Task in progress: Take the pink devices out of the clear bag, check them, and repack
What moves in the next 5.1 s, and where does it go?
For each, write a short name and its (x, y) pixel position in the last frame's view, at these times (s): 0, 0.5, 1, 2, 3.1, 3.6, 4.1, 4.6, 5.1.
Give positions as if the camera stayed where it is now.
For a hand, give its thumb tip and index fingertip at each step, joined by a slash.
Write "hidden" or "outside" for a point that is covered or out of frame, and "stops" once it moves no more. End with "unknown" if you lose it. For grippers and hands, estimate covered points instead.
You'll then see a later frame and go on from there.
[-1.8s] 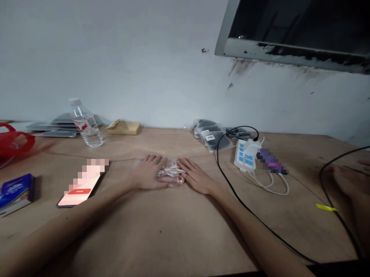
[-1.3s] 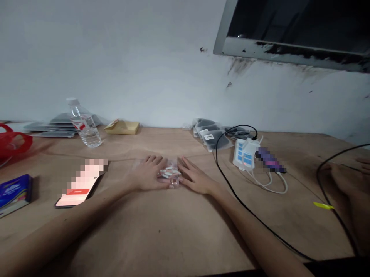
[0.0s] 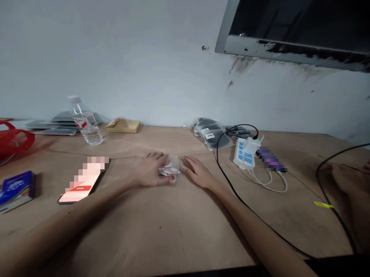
clear plastic bag: (156, 168) (154, 168) (155, 168) (170, 172) (172, 170) (172, 170) (172, 170) (167, 174) (155, 169)
pink-handled beaded jump rope bundle: (161, 172) (159, 169) (159, 169) (171, 171) (173, 170) (173, 170) (173, 170) (170, 172) (159, 170)
left hand: (173, 179)/(169, 162) (171, 179)/(166, 163) (167, 170)/(168, 162) (158, 170)/(160, 162) (159, 170)/(161, 160) (160, 170)/(161, 163) (164, 174)/(161, 160) (156, 169)/(160, 165) (169, 182)/(166, 159)
right hand: (183, 167)/(180, 158) (174, 185)/(174, 160) (174, 183)/(173, 163) (181, 173)/(178, 159) (183, 170)/(180, 158) (182, 170)/(180, 159) (183, 169)/(179, 160) (187, 162)/(186, 156) (179, 173)/(176, 170)

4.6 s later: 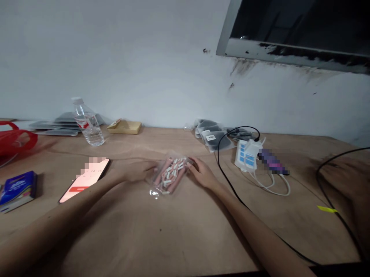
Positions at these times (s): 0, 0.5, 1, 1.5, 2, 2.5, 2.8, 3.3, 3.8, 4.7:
clear plastic bag: (168, 175) (156, 170) (157, 171) (157, 172) (157, 167) (156, 170) (154, 171) (151, 167) (149, 166) (143, 147)
pink-handled beaded jump rope bundle: (171, 174) (160, 172) (160, 172) (162, 174) (172, 168) (172, 172) (172, 172) (178, 168) (182, 168) (176, 174)
left hand: (156, 171)/(160, 166) (170, 184)/(167, 160) (167, 185)/(170, 162) (167, 189)/(171, 166) (162, 181)/(167, 159) (163, 187)/(171, 162) (164, 188)/(172, 162) (160, 181)/(164, 157) (161, 177)/(161, 155) (176, 187)/(177, 166)
right hand: (188, 164)/(186, 158) (180, 175)/(177, 172) (181, 173)/(179, 168) (180, 174)/(174, 172) (190, 170)/(185, 157) (180, 181)/(175, 164) (180, 181)/(175, 164) (185, 177)/(180, 163) (185, 176)/(182, 161) (184, 169)/(180, 155)

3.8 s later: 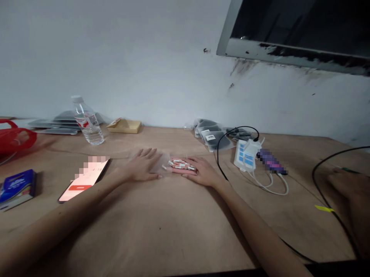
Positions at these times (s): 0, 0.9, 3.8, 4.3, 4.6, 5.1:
clear plastic bag: (149, 165) (144, 146) stops
pink-handled beaded jump rope bundle: (182, 167) (176, 173) (169, 166) (170, 169) stops
left hand: (161, 176)/(161, 154) (176, 186)/(177, 165) (182, 169)/(180, 171) unknown
right hand: (185, 175)/(181, 160) (184, 168)/(179, 154) (172, 140)/(160, 144) (175, 137)/(158, 144) (174, 138)/(156, 146) (175, 136)/(157, 143)

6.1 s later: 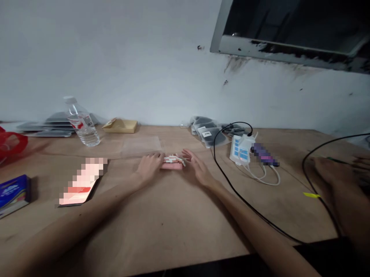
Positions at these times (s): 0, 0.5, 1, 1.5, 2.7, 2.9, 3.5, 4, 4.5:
clear plastic bag: (141, 145) (141, 145) (141, 145) (141, 145) (141, 145) (141, 145) (142, 152) (142, 158) (149, 159)
pink-handled beaded jump rope bundle: (172, 162) (172, 169) (171, 171) (172, 169) (173, 170) (173, 170) (175, 170) (178, 166) (180, 161)
left hand: (160, 163)/(162, 160) (173, 177)/(167, 162) (168, 175)/(169, 162) (171, 173)/(168, 162) (167, 167)/(168, 156) (159, 156)/(156, 145) (155, 156)/(152, 146) (158, 170)/(155, 148) (162, 172)/(160, 147)
right hand: (189, 157)/(181, 150) (178, 174)/(172, 160) (177, 179)/(174, 159) (175, 173)/(172, 158) (175, 181)/(170, 162) (180, 178)/(173, 162) (176, 181)/(173, 162) (178, 176)/(178, 160) (178, 168)/(179, 155)

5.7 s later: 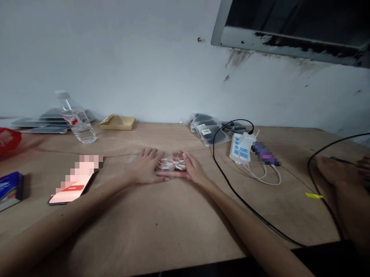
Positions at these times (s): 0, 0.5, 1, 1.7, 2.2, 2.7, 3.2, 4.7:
clear plastic bag: (156, 165) (151, 162) (148, 160) (150, 166) (151, 166) (150, 167) (151, 167) (150, 164)
pink-handled beaded jump rope bundle: (172, 166) (167, 165) (162, 164) (158, 167) (159, 168) (158, 169) (157, 169) (156, 166)
left hand: (168, 180)/(166, 156) (162, 177)/(164, 153) (159, 176)/(161, 154) (166, 179)/(165, 157) (167, 179)/(165, 156) (170, 180)/(166, 156) (167, 183)/(167, 157) (163, 164)/(163, 156)
right hand: (183, 154)/(177, 150) (184, 160)/(179, 151) (174, 171)/(172, 156) (172, 172)/(167, 163) (172, 173)/(171, 158) (171, 173)/(169, 160) (180, 165)/(178, 156) (168, 177)/(168, 159)

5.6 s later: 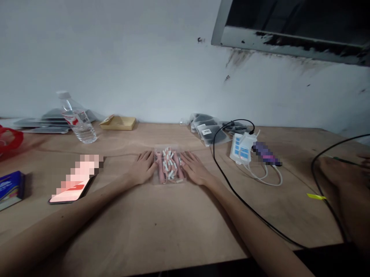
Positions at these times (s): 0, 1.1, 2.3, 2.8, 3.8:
clear plastic bag: (168, 165) (169, 166) (162, 163) (153, 162) (155, 166)
pink-handled beaded jump rope bundle: (169, 165) (169, 166) (162, 163) (157, 164) (159, 166)
left hand: (157, 161)/(157, 155) (156, 163)/(156, 158) (152, 156)/(154, 158) (163, 175)/(160, 153) (165, 178)/(163, 156)
right hand: (180, 164)/(177, 154) (179, 168)/(177, 155) (182, 160)/(182, 156) (178, 164)/(176, 158) (177, 167)/(172, 166)

